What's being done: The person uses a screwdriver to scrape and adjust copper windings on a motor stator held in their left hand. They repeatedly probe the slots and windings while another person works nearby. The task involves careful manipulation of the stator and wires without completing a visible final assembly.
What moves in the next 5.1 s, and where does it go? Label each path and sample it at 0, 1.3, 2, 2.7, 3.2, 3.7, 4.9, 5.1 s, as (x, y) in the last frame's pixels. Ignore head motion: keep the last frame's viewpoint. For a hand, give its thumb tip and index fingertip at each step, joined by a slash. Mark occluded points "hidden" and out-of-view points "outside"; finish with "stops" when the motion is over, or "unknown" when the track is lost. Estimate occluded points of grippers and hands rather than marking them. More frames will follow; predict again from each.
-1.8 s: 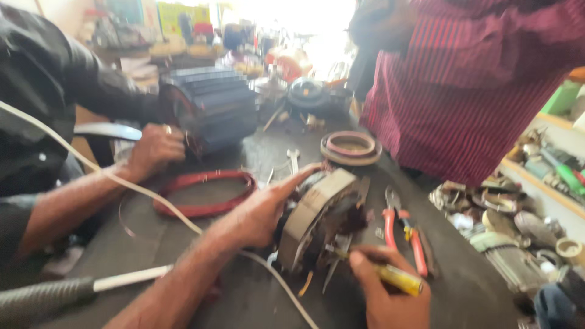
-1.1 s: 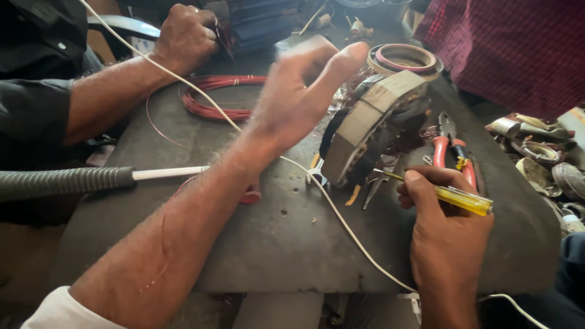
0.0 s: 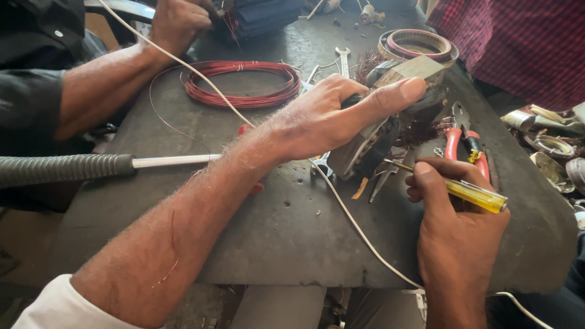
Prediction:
motor stator with copper windings: (388, 121) (389, 122) (389, 122) (390, 123) (383, 137) (381, 141) (388, 122) (388, 121)
yellow-handled screwdriver: (462, 189) (462, 188) (467, 188) (465, 198) (430, 204) (431, 206) (451, 190) (447, 187)
left hand: (418, 91)/(349, 145) (417, 93)/(344, 141) (415, 94)/(355, 143) (403, 96)/(384, 134) (400, 108)/(385, 153) (401, 109)/(387, 153) (400, 99)/(355, 143) (401, 99)/(362, 145)
right hand: (423, 168)/(423, 163) (427, 166)/(427, 163) (431, 164)/(434, 162) (422, 173)/(423, 174) (402, 184)/(404, 181) (402, 184)/(402, 179) (418, 165)/(417, 162) (416, 163)/(415, 160)

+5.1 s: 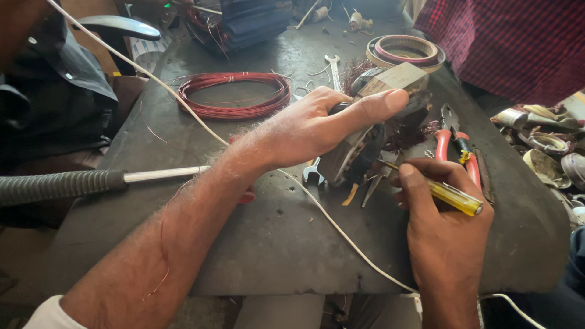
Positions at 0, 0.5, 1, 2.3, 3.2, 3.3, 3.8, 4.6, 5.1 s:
yellow-handled screwdriver: (441, 191) (452, 193) (447, 191) (436, 192) stops
left hand: (388, 105)/(353, 152) (393, 101)/(360, 151) (385, 104)/(365, 147) (387, 106)/(360, 150) (390, 103)/(365, 154) (385, 104)/(362, 155) (358, 61)/(376, 112) (338, 135)/(348, 123) (339, 90)/(335, 83)

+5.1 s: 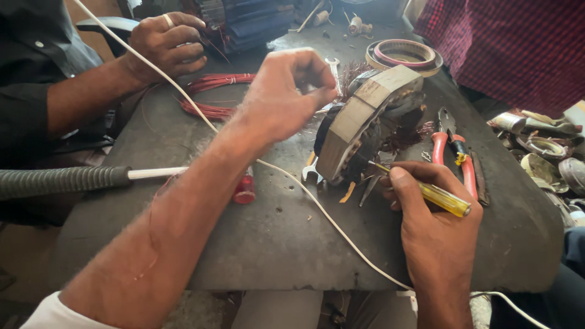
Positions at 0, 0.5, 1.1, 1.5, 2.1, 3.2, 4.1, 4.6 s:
left hand: (337, 92)/(332, 85) (348, 28)/(358, 75) (373, 85)/(372, 141) (381, 90)/(375, 141) (343, 62)/(350, 126) (348, 29)/(349, 88) (373, 75)/(373, 140) (378, 77)/(376, 139)

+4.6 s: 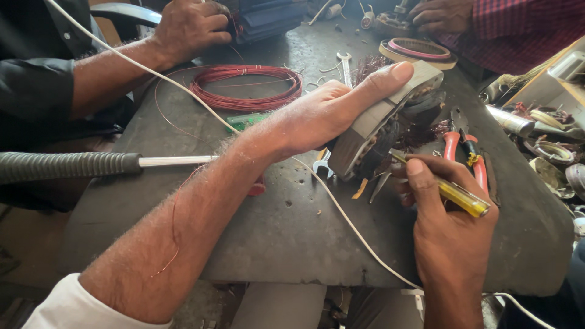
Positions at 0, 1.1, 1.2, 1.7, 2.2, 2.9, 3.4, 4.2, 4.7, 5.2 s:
motor stator with copper windings: (388, 118) (383, 119) (384, 119) (385, 117) (382, 114) (389, 117) (379, 118) (382, 119) (397, 132) (407, 130)
yellow-handled screwdriver: (448, 189) (441, 192) (439, 192) (436, 192) (448, 190) (451, 189) (435, 183) (441, 186) (440, 199) (443, 201)
left hand: (401, 71)/(391, 137) (369, 40)/(358, 93) (375, 54)/(358, 116) (381, 59)/(372, 141) (360, 91)/(353, 92) (400, 95)/(352, 134) (401, 96)/(354, 135) (406, 95)/(402, 117) (423, 102)/(399, 134) (420, 112)/(373, 157)
right hand: (415, 162)/(412, 159) (407, 166)/(405, 162) (404, 164)/(402, 161) (403, 166)/(401, 160) (416, 164)/(412, 159) (415, 163)/(414, 158) (400, 157)/(401, 156) (409, 164)/(404, 160) (414, 182)/(411, 175) (418, 178)/(419, 174)

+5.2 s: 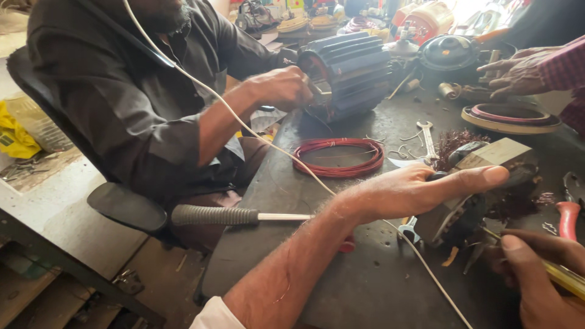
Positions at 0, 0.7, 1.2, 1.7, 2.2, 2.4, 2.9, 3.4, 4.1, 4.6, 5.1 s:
motor stator with copper windings: (482, 194) (470, 189) (465, 185) (467, 183) (457, 175) (456, 174) (457, 175) (458, 179) (462, 177) (456, 173) (450, 170)
yellow-handled screwdriver: (551, 271) (556, 271) (543, 263) (534, 258) (552, 259) (557, 263) (558, 264) (550, 261) (541, 259) (546, 259) (538, 257)
left hand: (490, 179)/(449, 218) (484, 171)/(478, 187) (485, 165)/(466, 199) (476, 155)/(438, 208) (429, 159)/(426, 156) (422, 174)/(419, 164) (430, 163)/(422, 152) (446, 132)/(431, 179) (454, 140)/(452, 181) (427, 135)/(429, 157) (430, 164)/(413, 146)
right hand: (512, 241)/(514, 235) (507, 238)/(503, 230) (498, 232)/(493, 226) (486, 232)/(487, 218) (509, 227)/(503, 221) (511, 227)/(507, 222) (509, 228)/(504, 227) (501, 226)/(496, 225) (494, 224)/(493, 215) (499, 224)/(495, 218) (494, 225)/(490, 219)

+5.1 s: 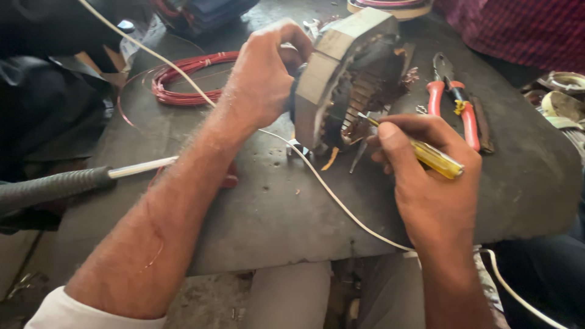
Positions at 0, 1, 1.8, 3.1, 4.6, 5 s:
motor stator with copper windings: (348, 80) (333, 79) (356, 84) (341, 76) (344, 80) (345, 79)
left hand: (328, 74)/(310, 57) (316, 71)/(313, 45) (327, 74)/(324, 39) (319, 16)/(342, 75) (343, 46)/(318, 95) (344, 36)/(328, 105)

